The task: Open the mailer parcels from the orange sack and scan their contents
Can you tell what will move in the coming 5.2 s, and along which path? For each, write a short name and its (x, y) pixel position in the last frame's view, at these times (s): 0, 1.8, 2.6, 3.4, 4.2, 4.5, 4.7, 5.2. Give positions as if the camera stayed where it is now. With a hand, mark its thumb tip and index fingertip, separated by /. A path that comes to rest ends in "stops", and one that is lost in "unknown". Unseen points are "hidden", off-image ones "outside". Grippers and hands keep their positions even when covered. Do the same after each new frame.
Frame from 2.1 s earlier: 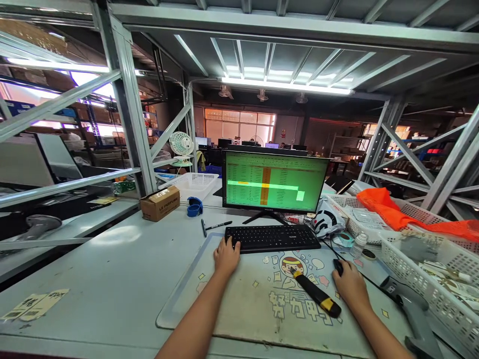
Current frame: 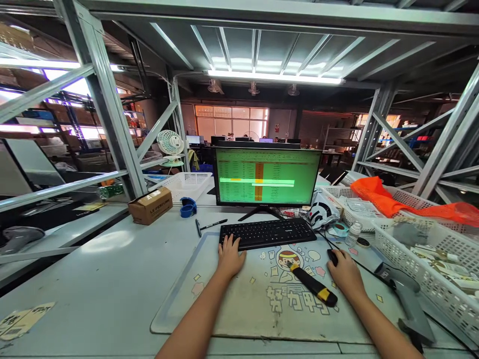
left hand: (243, 251)/(238, 238) (245, 254)/(240, 239) (243, 254)/(240, 240) (244, 253)/(240, 239) (267, 250)/(264, 238) (291, 250)/(286, 238) (288, 244)/(286, 236) (287, 241)/(285, 230)

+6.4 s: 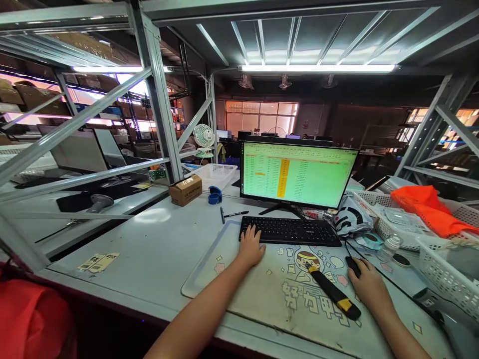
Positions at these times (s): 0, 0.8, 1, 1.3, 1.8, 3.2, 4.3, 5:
left hand: (264, 244)/(260, 230) (266, 244)/(262, 231) (266, 244)/(261, 231) (265, 244)/(261, 231) (264, 244)/(261, 231) (263, 244)/(261, 230) (293, 247)/(292, 234) (290, 240)/(289, 225)

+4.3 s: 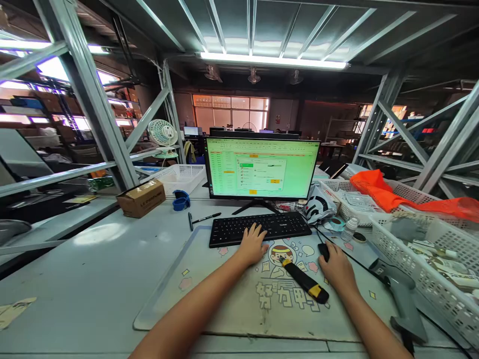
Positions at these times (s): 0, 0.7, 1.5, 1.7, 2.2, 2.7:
left hand: (267, 244)/(266, 231) (264, 238)/(262, 222) (233, 244)/(227, 231) stops

